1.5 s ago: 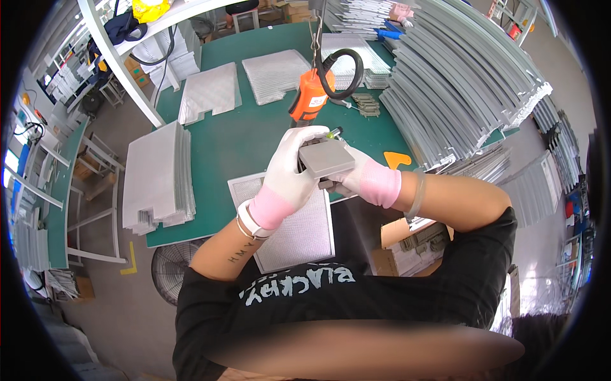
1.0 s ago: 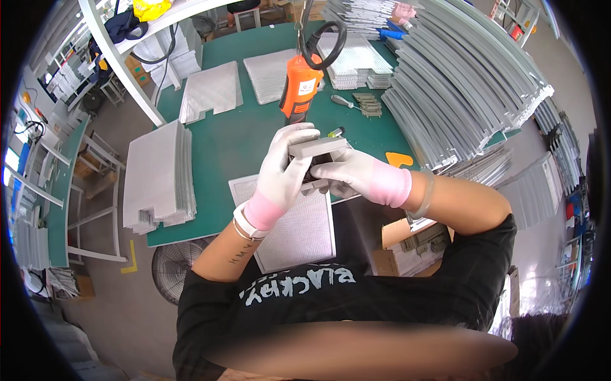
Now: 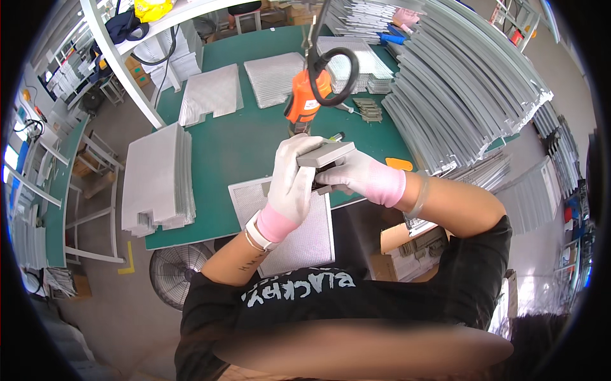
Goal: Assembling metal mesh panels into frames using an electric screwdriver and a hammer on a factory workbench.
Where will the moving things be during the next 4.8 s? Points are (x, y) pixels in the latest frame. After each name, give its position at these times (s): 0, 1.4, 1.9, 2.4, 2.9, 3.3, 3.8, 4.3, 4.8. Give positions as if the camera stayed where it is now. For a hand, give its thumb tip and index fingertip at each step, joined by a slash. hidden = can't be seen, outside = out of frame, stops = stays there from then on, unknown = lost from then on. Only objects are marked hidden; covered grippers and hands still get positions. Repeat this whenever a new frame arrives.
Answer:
orange electric screwdriver with grey screw feeder: (309, 128) (307, 126) (309, 130) (308, 128) (305, 123) (304, 115) (309, 118) (317, 116) (317, 99)
left hand: (315, 169)/(318, 145) (303, 165)/(312, 144) (314, 170)/(316, 141) (319, 162)/(307, 126) (305, 159)/(310, 137) (298, 153)/(307, 133) (299, 155)/(303, 129) (301, 163)/(310, 139) (300, 156)/(310, 126)
right hand: (315, 177)/(303, 171) (314, 171)/(310, 179) (313, 171)/(305, 166) (310, 167)/(302, 158) (308, 164)/(304, 163) (317, 152)/(306, 161) (317, 182)/(309, 150) (320, 185)/(319, 143) (324, 169)/(320, 125)

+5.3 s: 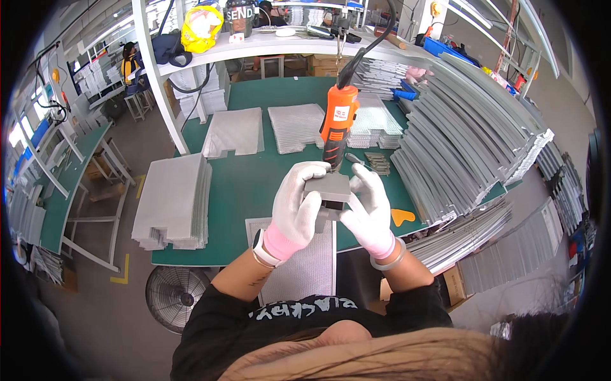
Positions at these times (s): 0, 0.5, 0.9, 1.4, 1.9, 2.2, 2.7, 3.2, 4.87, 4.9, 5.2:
orange electric screwdriver with grey screw feeder: (333, 154) (331, 155) (333, 156) (336, 157) (339, 152) (340, 152) (339, 142) (342, 157) (321, 185) stops
left hand: (314, 194)/(319, 174) (311, 196)/(318, 175) (307, 202)/(324, 179) (306, 202)/(325, 180) (307, 206)/(329, 185) (312, 210)/(332, 186) (311, 215)/(318, 174) (327, 218)/(318, 178) (317, 225)/(324, 214) (316, 224)/(323, 214) (309, 216)/(317, 211)
right hand: (335, 210)/(351, 167) (359, 202)/(370, 193) (364, 204)/(369, 190) (357, 189)/(361, 185) (354, 186)/(356, 180) (348, 188)/(348, 183) (331, 201)/(329, 196) (325, 213)/(328, 186) (334, 208)/(328, 192) (336, 207)/(330, 193) (348, 211)/(341, 200)

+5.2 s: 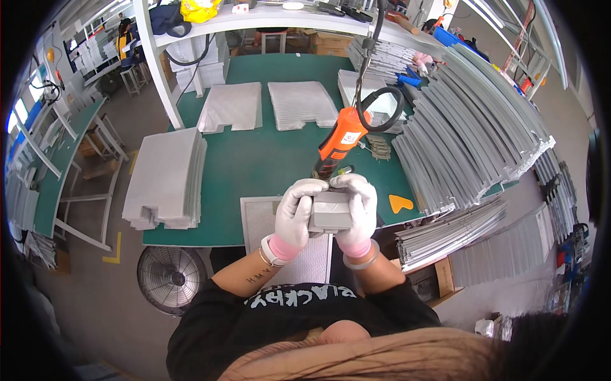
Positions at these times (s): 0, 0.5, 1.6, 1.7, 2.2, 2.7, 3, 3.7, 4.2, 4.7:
orange electric screwdriver with grey screw feeder: (330, 167) (335, 167) (344, 83) (347, 80) (371, 94) (332, 150) (322, 170) (321, 185) (377, 131) (341, 157)
framed metal mesh panel: (300, 253) (300, 253) (300, 253) (286, 246) (295, 262) (306, 274) (305, 275) (314, 278) stops
left hand: (311, 200)/(320, 195) (299, 200)/(314, 185) (282, 192)/(282, 172) (285, 207)/(281, 189) (299, 238)/(286, 236) (306, 258)/(294, 257) (309, 258)/(302, 250) (315, 265)/(319, 250) (311, 259)/(299, 254) (311, 259)/(303, 249)
right hand: (353, 197)/(347, 185) (340, 208)/(339, 196) (355, 53)/(349, 34) (362, 41)/(352, 27) (397, 46)/(378, 32) (348, 121)/(336, 87) (323, 151)/(317, 111) (325, 181)/(310, 158) (410, 97)/(387, 71) (375, 119)/(342, 90)

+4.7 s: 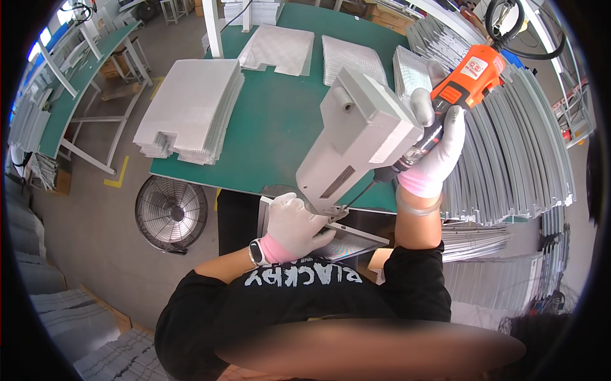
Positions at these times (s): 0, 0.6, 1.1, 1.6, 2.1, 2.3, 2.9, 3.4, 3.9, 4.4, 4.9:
orange electric screwdriver with grey screw feeder: (403, 131) (377, 150) (384, 166) (438, 64) (489, 42) (461, 18) stops
framed metal mesh panel: (327, 246) (332, 249) (330, 249) (315, 215) (294, 166) (293, 167) (293, 166) (293, 168) (284, 162) (302, 140) (302, 140)
hammer with yellow-green head and black handle: (396, 185) (396, 185) (396, 185) (396, 185) (396, 185) (396, 185) (326, 136) (273, 135) (369, 151) (316, 184) (300, 199)
left hand: (332, 228)/(326, 216) (334, 238)/(336, 218) (337, 230)/(329, 220) (326, 188)/(312, 182) (289, 111)/(283, 99) (276, 144)/(272, 125) (263, 223)/(269, 224) (266, 221)/(270, 226) (252, 210)/(257, 212) (269, 188)/(258, 176) (255, 210)/(250, 185)
right hand: (461, 107)/(430, 63) (405, 143)/(367, 102) (411, 166)/(368, 131) (465, 45)/(457, 37) (488, 46)/(517, 36) (462, 121)/(480, 101) (332, 165)/(338, 141) (281, 155)/(278, 134) (364, 172)/(373, 152) (332, 211)/(330, 189) (314, 227)/(308, 206)

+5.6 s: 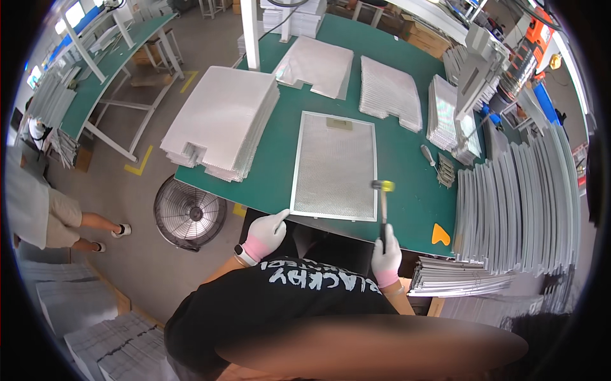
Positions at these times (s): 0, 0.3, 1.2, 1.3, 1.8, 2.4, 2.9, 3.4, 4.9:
framed metal mesh panel: (336, 165) (336, 165) (336, 165) (336, 165) (336, 165) (336, 165) (336, 165) (336, 165) (589, 202)
hammer with yellow-green head and black handle: (384, 217) (384, 249) (405, 215) (407, 204) (390, 159) (393, 164) (387, 164) (387, 170) (404, 174)
left hand: (283, 223)/(288, 210) (294, 220)/(300, 209) (315, 226)/(316, 215) (315, 232)/(315, 222) (306, 234)/(311, 229) (307, 236)/(311, 232) (303, 236)/(311, 230) (304, 237)/(311, 231) (231, 157)/(209, 134)
right hand: (379, 243)/(389, 226) (382, 271)/(389, 254) (401, 239)/(410, 222) (402, 228)/(411, 211) (391, 181)/(395, 162) (392, 188)/(396, 170) (387, 186)/(391, 168) (388, 192)/(393, 175) unknown

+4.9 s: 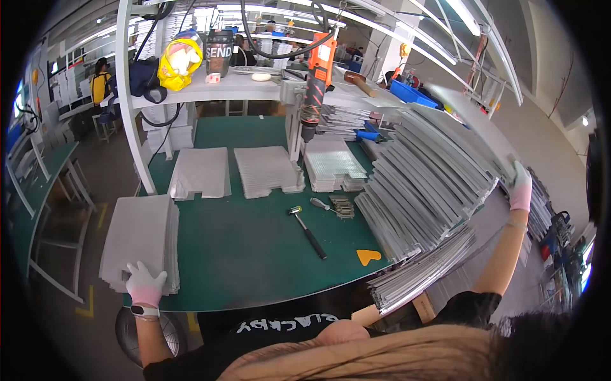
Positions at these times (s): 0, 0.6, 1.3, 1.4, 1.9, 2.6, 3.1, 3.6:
notched metal mesh sheet: (136, 240) (205, 233) (245, 261) stops
notched metal mesh sheet: (201, 171) (201, 171) (201, 171) (196, 172) (206, 130) (234, 250) (239, 251) (239, 253)
left hand: (161, 276)/(136, 261) (220, 296)/(198, 273) (231, 277)/(214, 256) (231, 277)/(215, 257) (233, 276)/(217, 256) (216, 278)/(199, 263) (217, 276)/(208, 259) (217, 277)/(209, 260)
right hand: (515, 165)/(515, 163) (331, 257)/(333, 240) (231, 203)/(231, 196) (225, 195)/(229, 186) (229, 154)/(235, 138) (283, 276)/(282, 264) (274, 280)/(275, 269) (274, 281)/(275, 269)

